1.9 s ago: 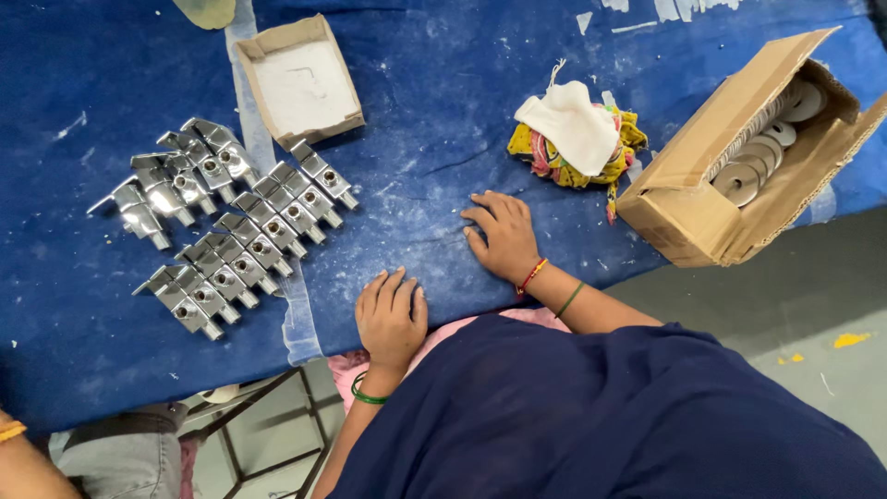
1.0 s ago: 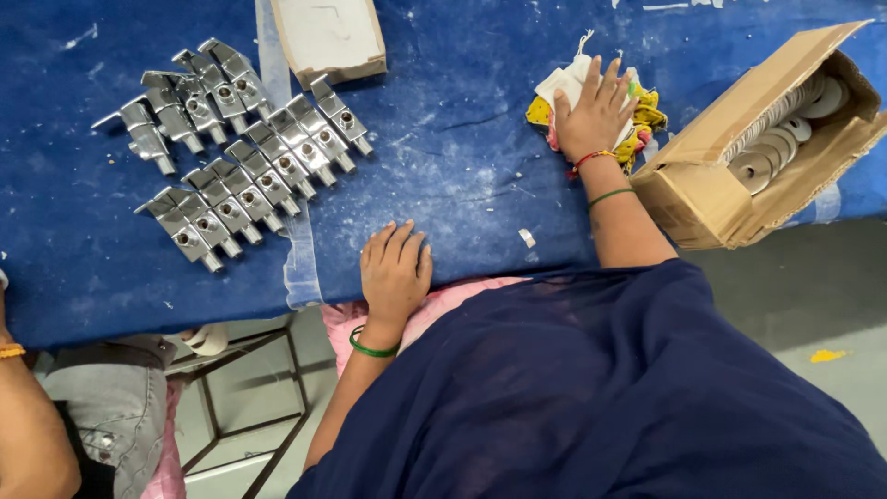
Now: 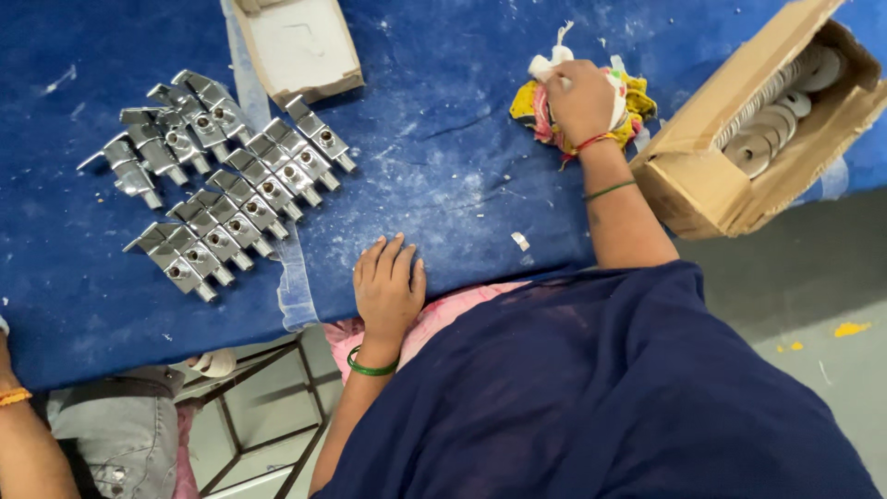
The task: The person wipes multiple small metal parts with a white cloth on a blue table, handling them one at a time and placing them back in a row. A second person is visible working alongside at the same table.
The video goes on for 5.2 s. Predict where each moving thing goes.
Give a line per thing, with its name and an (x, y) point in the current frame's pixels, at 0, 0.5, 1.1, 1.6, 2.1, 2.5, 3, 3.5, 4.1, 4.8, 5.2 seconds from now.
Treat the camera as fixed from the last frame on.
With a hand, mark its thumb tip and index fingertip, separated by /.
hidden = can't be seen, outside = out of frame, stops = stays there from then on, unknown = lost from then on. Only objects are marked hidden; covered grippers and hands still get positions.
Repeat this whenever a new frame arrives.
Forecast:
white cloth: (568, 69) (567, 73) (566, 91) (555, 85) (548, 84) (537, 86) (546, 84) (559, 87) stops
left hand: (418, 261)/(410, 245) (419, 255)/(411, 239) (418, 259)/(411, 243) (420, 256)/(410, 240) (413, 255)/(404, 241) (415, 260)/(411, 250) (421, 260)/(417, 251) (423, 269)/(421, 259) (424, 275)/(421, 260) (421, 278)/(415, 264) (418, 276)/(412, 262)
right hand: (550, 74)/(554, 69) (605, 50)/(554, 49) (599, 77)/(571, 64) (578, 80)/(564, 60) (574, 84)/(563, 66) (575, 82)/(551, 70) (583, 94)/(555, 76) (604, 93)/(580, 78) (603, 90)/(580, 73) stops

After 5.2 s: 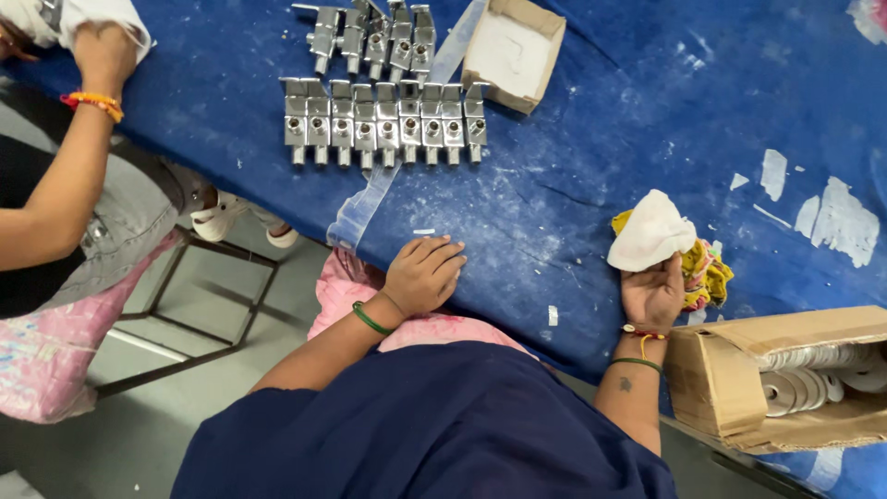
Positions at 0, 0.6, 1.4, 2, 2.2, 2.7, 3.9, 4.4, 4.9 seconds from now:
left hand: (457, 271)/(462, 257) (457, 269)/(462, 256) (457, 268)/(462, 256) (456, 268)/(462, 254) (457, 268)/(462, 255) (457, 267)/(463, 253) (417, 221)/(419, 214) (414, 195)/(410, 198) (414, 192)/(410, 194)

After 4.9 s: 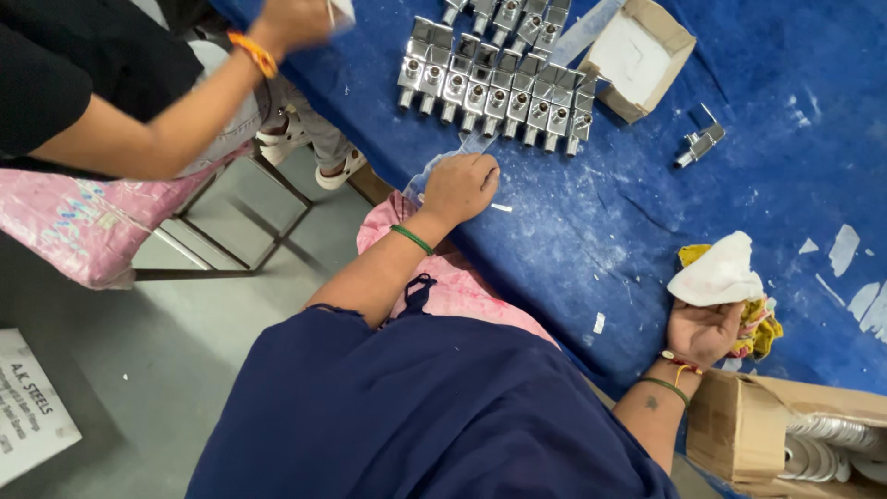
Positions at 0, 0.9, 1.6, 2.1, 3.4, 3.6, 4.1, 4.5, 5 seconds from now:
white cloth: (717, 274) (735, 291) (721, 267) (674, 233) (681, 186) (674, 176) (690, 166) (682, 189) (638, 206)
chrome angle valve: (700, 143) (700, 143) (700, 143) (700, 143) (700, 143) (700, 143) (691, 177) (683, 203) (664, 232)
left hand: (496, 172)/(491, 173) (514, 188)/(513, 186) (527, 209)/(529, 202) (527, 208)/(528, 203) (529, 207)/(529, 203) (528, 207)/(528, 203) (527, 207)/(523, 205) (525, 207)/(521, 205) (568, 228)/(565, 227)
right hand: (744, 302)/(744, 274) (760, 323)/(759, 293) (749, 289)/(747, 266) (677, 260)/(701, 249) (756, 189)/(756, 192) (725, 177)/(729, 183) (693, 164)/(714, 170) (692, 190)/(704, 191) (664, 213)/(661, 198)

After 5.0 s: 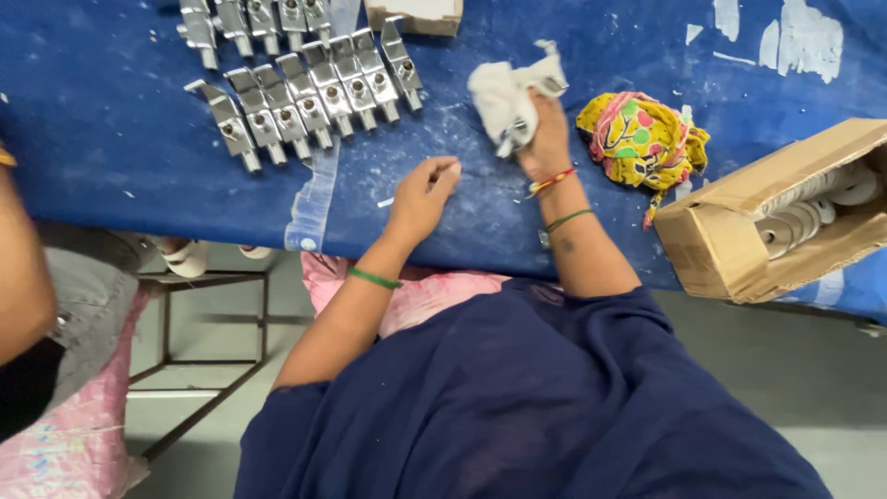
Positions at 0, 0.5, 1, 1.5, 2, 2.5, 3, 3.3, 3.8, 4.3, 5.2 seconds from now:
white cloth: (507, 100) (465, 129) (455, 137) (516, 112) (545, 160) (476, 121) (474, 123) (466, 138) (466, 150) (474, 156) (486, 146)
chrome angle valve: (510, 140) (462, 167) (448, 164) (434, 165) (433, 181) (435, 153) (435, 166) (434, 149) (425, 142) (427, 143) (435, 134)
left hand: (454, 169)/(455, 166) (464, 156)/(468, 176) (469, 156)/(466, 174) (431, 145)/(456, 156) (411, 154)/(433, 140) (448, 129)/(459, 118) (459, 140)/(464, 124) (420, 120)/(448, 111) (411, 123)/(457, 116) (409, 119)/(454, 107) (437, 116)/(460, 106)
right hand: (533, 91)/(523, 78) (472, 149)/(466, 133) (470, 145)/(468, 137) (557, 114)/(530, 99) (581, 145)/(547, 129) (473, 142)/(463, 121) (474, 121)/(459, 125) (467, 135)/(450, 135) (459, 125)/(450, 137) (466, 140)/(454, 125) (472, 126)/(462, 118)

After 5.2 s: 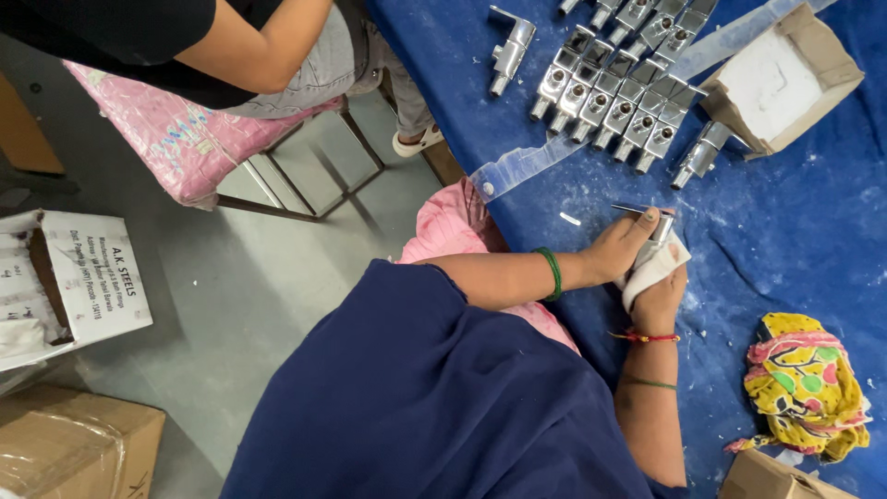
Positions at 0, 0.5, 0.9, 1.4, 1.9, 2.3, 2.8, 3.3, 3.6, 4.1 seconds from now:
white cloth: (656, 268) (638, 263) (634, 263) (642, 271) (765, 305) (800, 300) (713, 310) (655, 265) (655, 241) (643, 230)
chrome angle valve: (660, 229) (652, 222) (639, 221) (647, 225) (633, 227) (629, 218) (618, 234) (622, 235) (619, 224) (614, 215)
left hand: (652, 213)/(668, 222) (650, 212)/(660, 234) (644, 206)/(658, 216) (647, 203)/(665, 221) (623, 189)/(647, 206) (611, 181)/(643, 198) (609, 197)/(644, 210) (632, 222)/(652, 217) (631, 225)/(644, 203) (609, 205)/(636, 213)
right hand: (664, 245)/(658, 230) (638, 244)/(653, 225) (661, 240)/(641, 228) (671, 248)/(667, 229) (850, 340)/(836, 289) (872, 293)/(857, 278) (691, 293)/(702, 279) (640, 263)/(656, 244) (640, 248)/(646, 233) (625, 241)/(643, 226)

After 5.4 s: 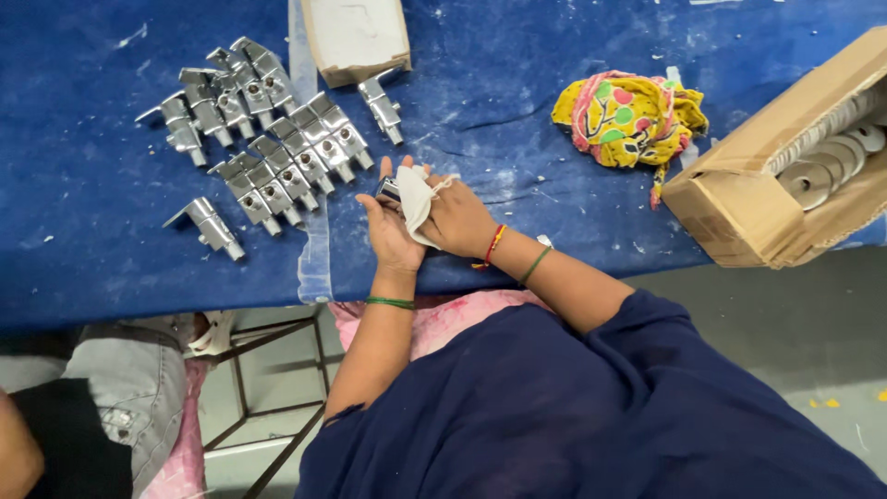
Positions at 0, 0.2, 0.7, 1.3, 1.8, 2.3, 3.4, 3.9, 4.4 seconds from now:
white cloth: (417, 200) (412, 195) (436, 185) (433, 196) (456, 181) (405, 163) (419, 189) stops
chrome angle valve: (392, 191) (391, 188) (413, 201) (429, 197) (448, 205) (463, 217) (428, 183) (457, 185) (454, 192)
left hand: (356, 195)/(388, 158) (353, 194)/(386, 154) (363, 190)/(399, 160) (404, 175)/(425, 182) (430, 184)/(446, 196) (448, 197)/(460, 195) (390, 198)/(402, 157) (407, 194)/(410, 159) (437, 200)/(433, 176)
right hand: (416, 221)/(412, 183) (418, 218)/(414, 183) (455, 181)/(438, 167) (466, 195)/(447, 179) (489, 184)/(476, 184) (442, 156)/(429, 152) (428, 213)/(430, 163) (466, 195)/(452, 164) (459, 213)/(446, 184)

